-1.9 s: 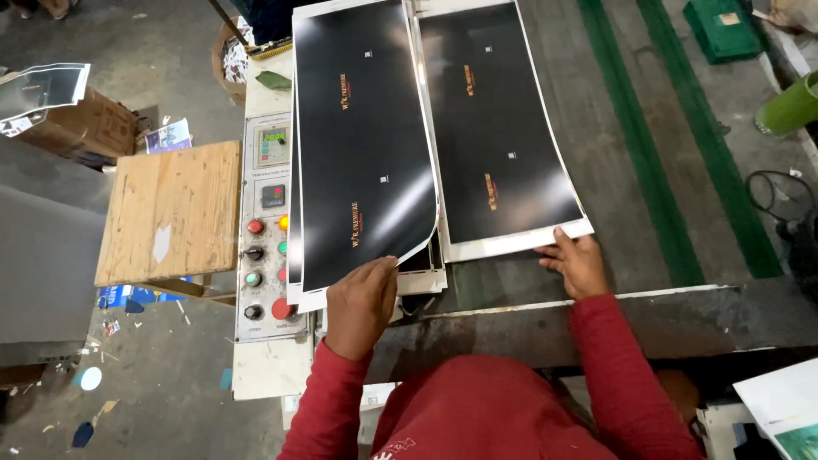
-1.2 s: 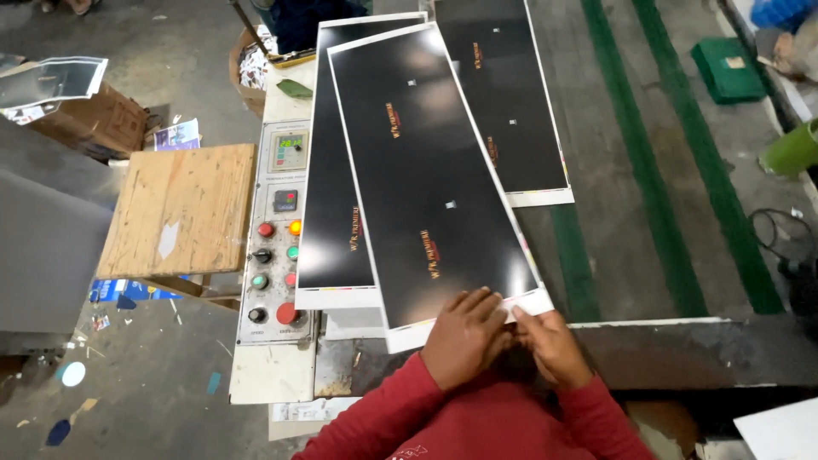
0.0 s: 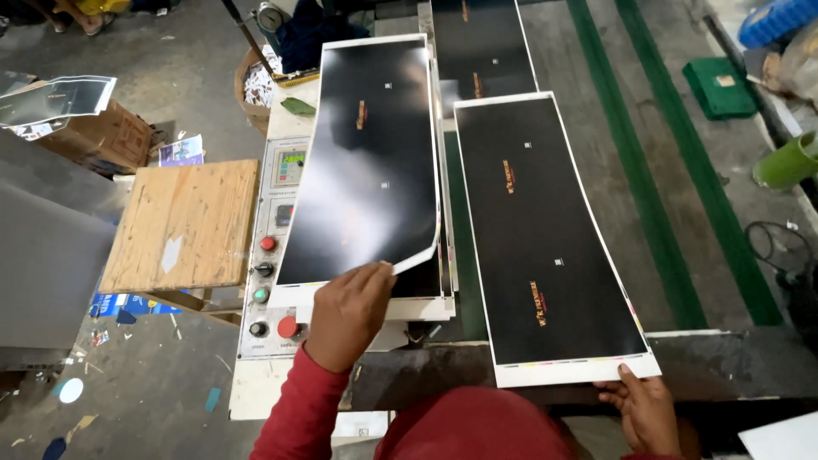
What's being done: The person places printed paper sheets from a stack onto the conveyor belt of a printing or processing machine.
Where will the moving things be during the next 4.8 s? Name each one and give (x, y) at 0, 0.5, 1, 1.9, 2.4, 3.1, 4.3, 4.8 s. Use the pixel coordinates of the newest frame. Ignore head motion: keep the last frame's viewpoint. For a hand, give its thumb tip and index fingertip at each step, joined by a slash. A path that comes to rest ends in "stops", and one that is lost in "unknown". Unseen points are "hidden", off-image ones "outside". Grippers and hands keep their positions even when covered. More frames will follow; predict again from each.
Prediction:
black printed sheet: (539, 227) (546, 215) (549, 194) (551, 141) (551, 141) hidden hidden hidden
black printed sheet: (368, 160) (390, 168) (401, 170) (413, 175) (501, 209) (561, 264) (539, 201) (500, 127)
left hand: (391, 279)/(386, 270) (392, 277)/(390, 269) (391, 278)/(389, 270) (459, 315)/(458, 300) (447, 356)/(440, 357) (461, 321)/(438, 307) (450, 342)/(446, 333) (393, 317)/(379, 278)
right hand: (623, 368)/(619, 361) (611, 358)/(607, 352) (581, 321)/(575, 317) (501, 320)/(493, 298) (584, 338)/(579, 332) (637, 386)/(636, 378) (583, 317)/(580, 312) (556, 223)/(554, 222)

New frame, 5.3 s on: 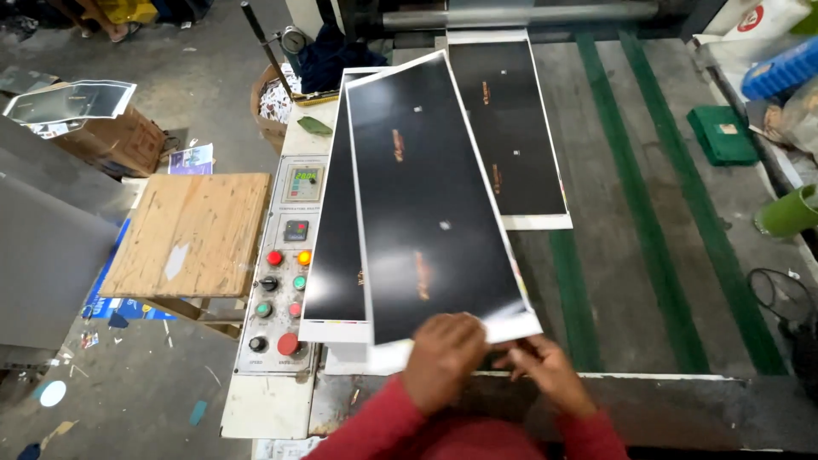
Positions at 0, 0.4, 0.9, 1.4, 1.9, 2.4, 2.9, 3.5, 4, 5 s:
black printed sheet: (428, 198) (480, 221) (551, 251) (555, 256) (534, 236) (516, 176) (519, 140) stops
black printed sheet: (336, 224) (336, 224) (336, 224) (399, 193) (416, 198) (408, 199) (429, 210) (508, 223) (549, 262) (517, 214)
black printed sheet: hidden hidden hidden hidden hidden hidden (364, 220) (364, 220) (364, 220) (407, 207)
left hand: (488, 350)/(482, 339) (463, 341)/(461, 319) (405, 347)/(395, 315) (404, 319)/(403, 308) (412, 320)/(411, 312) (410, 322)/(409, 312) (479, 346)/(476, 333) (433, 345)/(426, 310) (406, 343)/(401, 303) (409, 321)/(407, 310)
right hand: (515, 352)/(503, 334) (574, 345)/(570, 344) (632, 387)/(628, 386) (623, 393)/(619, 388) (583, 369)/(578, 366) (551, 271)/(547, 273) (516, 350)/(506, 329) (601, 373)/(590, 365) (626, 411)/(618, 401) (571, 340)/(566, 336)

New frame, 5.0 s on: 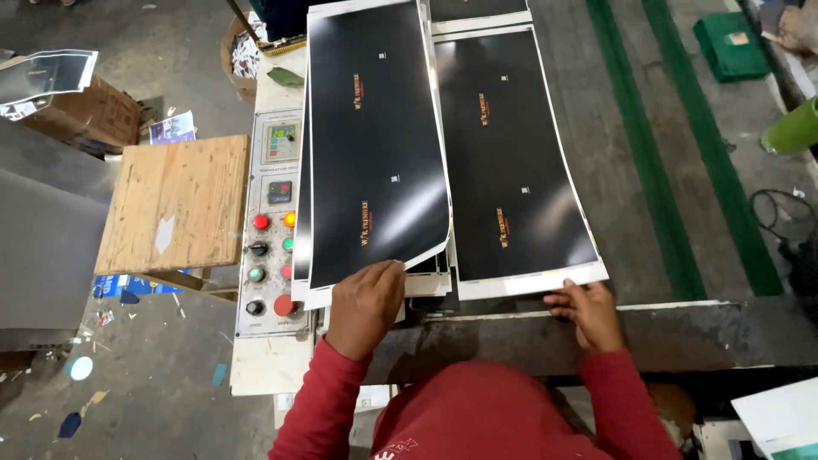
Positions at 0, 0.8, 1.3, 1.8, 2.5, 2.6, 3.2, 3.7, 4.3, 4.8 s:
black printed sheet: (509, 156) (504, 49) (504, 49) (504, 49) (504, 49) (504, 49) hidden hidden hidden hidden
black printed sheet: (377, 147) (410, 159) (500, 171) (548, 205) (550, 206) (547, 205) (516, 156) (492, 29) stops
black printed sheet: hidden (315, 169) (315, 169) (372, 145) (394, 158) (396, 158) (390, 155) (421, 156) (491, 177) (536, 204)
left hand: (402, 275)/(399, 265) (504, 307)/(498, 288) (417, 306)/(399, 247) (385, 269)/(383, 253) (425, 286)/(423, 275) (425, 286)/(423, 276) (425, 277)/(421, 267) (490, 292)/(483, 278) (431, 284)/(422, 263) (396, 290)/(389, 272)
right hand: (569, 281)/(564, 278) (518, 298)/(511, 298) (595, 312)/(589, 307) (618, 342)/(610, 336) (600, 346)/(593, 339) (596, 345)/(589, 338) (565, 274)/(561, 272) (518, 307)/(508, 288) (594, 312)/(584, 300) (632, 344)/(623, 334)

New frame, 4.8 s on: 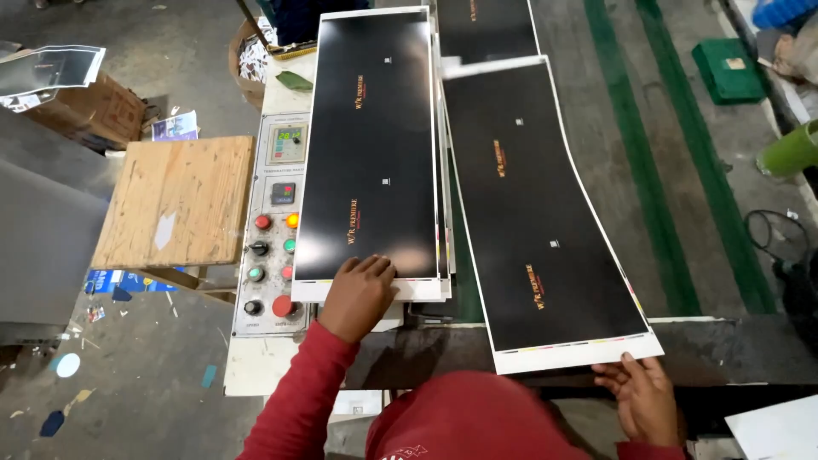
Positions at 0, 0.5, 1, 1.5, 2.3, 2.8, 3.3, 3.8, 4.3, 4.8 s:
black printed sheet: (534, 211) (538, 215) (529, 210) (510, 166) (498, 53) stops
black printed sheet: (371, 151) (377, 144) (390, 154) (389, 158) (428, 169) (496, 181) (541, 219) (546, 215) (526, 199) (504, 152)
black printed sheet: hidden hidden hidden hidden (359, 160) (359, 160) (359, 160) (408, 152) (403, 157) (381, 156)
left hand: (395, 292)/(389, 273) (375, 265)/(374, 251) (408, 278)/(406, 269) (413, 280)/(410, 271) (498, 310)/(493, 293) (427, 286)/(419, 266) (404, 298)/(397, 270) (414, 284)/(411, 272) (424, 292)/(423, 282) (422, 289)/(418, 281)
right hand: (626, 354)/(618, 345) (618, 355)/(610, 347) (602, 352)/(594, 344) (572, 288)/(566, 284) (507, 314)/(495, 305) (592, 319)/(584, 310) (627, 353)/(619, 345) (617, 354)/(609, 347) (581, 340)/(576, 333) (553, 269)/(550, 265)

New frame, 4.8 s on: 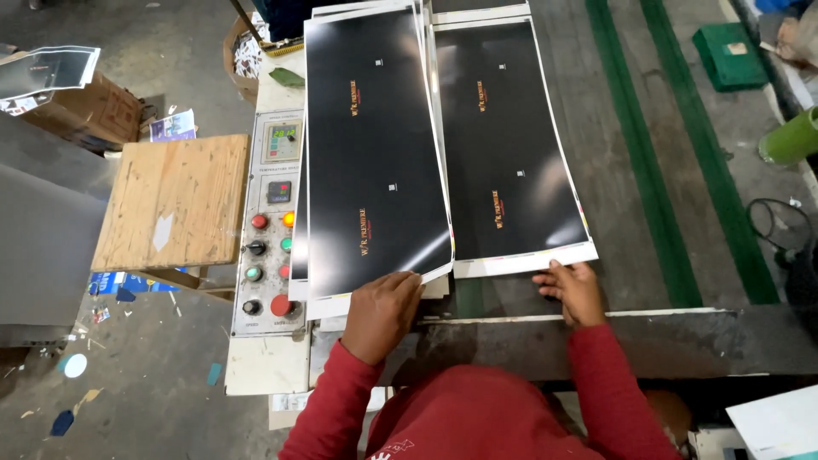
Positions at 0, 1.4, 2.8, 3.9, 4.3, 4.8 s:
black printed sheet: (504, 144) (478, 9) (478, 9) hidden hidden hidden
black printed sheet: (373, 157) (514, 187) (512, 172) (478, 25) stops
black printed sheet: hidden (363, 150) (380, 161) (441, 179) (518, 179) (533, 212)
left hand: (421, 287)/(417, 278) (418, 314)/(406, 257) (427, 295)/(424, 285) (491, 323)/(488, 301) (423, 316)/(406, 262) (397, 275)/(393, 263)
right hand: (554, 261)/(550, 258) (617, 323)/(610, 318) (573, 293)/(564, 293) (540, 309)/(530, 308) (612, 319)/(602, 317) (622, 342)/(615, 337)

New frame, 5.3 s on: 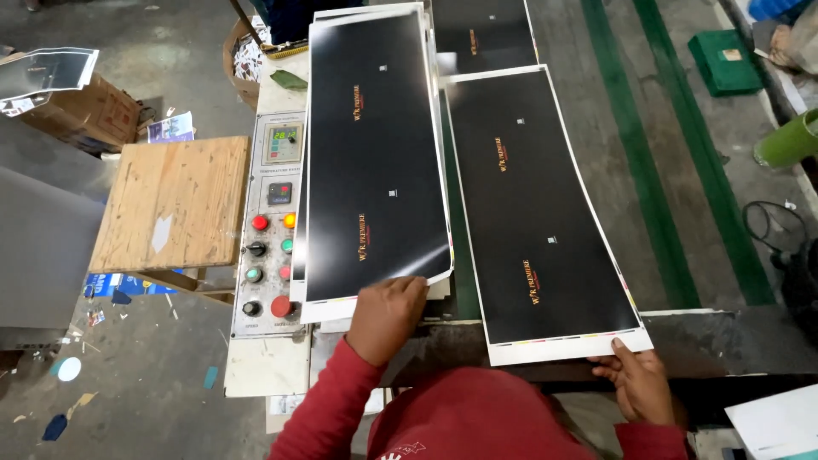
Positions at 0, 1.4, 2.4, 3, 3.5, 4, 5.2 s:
black printed sheet: (532, 211) (508, 49) (508, 49) (508, 49) (508, 49) hidden hidden
black printed sheet: (374, 164) (414, 161) (542, 208) (543, 209) (527, 202) (508, 152) (437, 2)
black printed sheet: hidden (316, 201) (316, 201) (382, 149) (387, 164) (385, 166) hidden
left hand: (425, 289)/(421, 280) (478, 298)/(475, 286) (407, 303)/(394, 263) (404, 269)/(401, 257) (419, 288)/(416, 278) (418, 288)/(415, 278) (398, 307)/(380, 259)
right hand: (618, 339)/(609, 336) (524, 297)/(516, 279) (622, 336)/(612, 331) (614, 343)/(607, 336) (586, 337)/(581, 329) (562, 265)/(557, 261) unknown

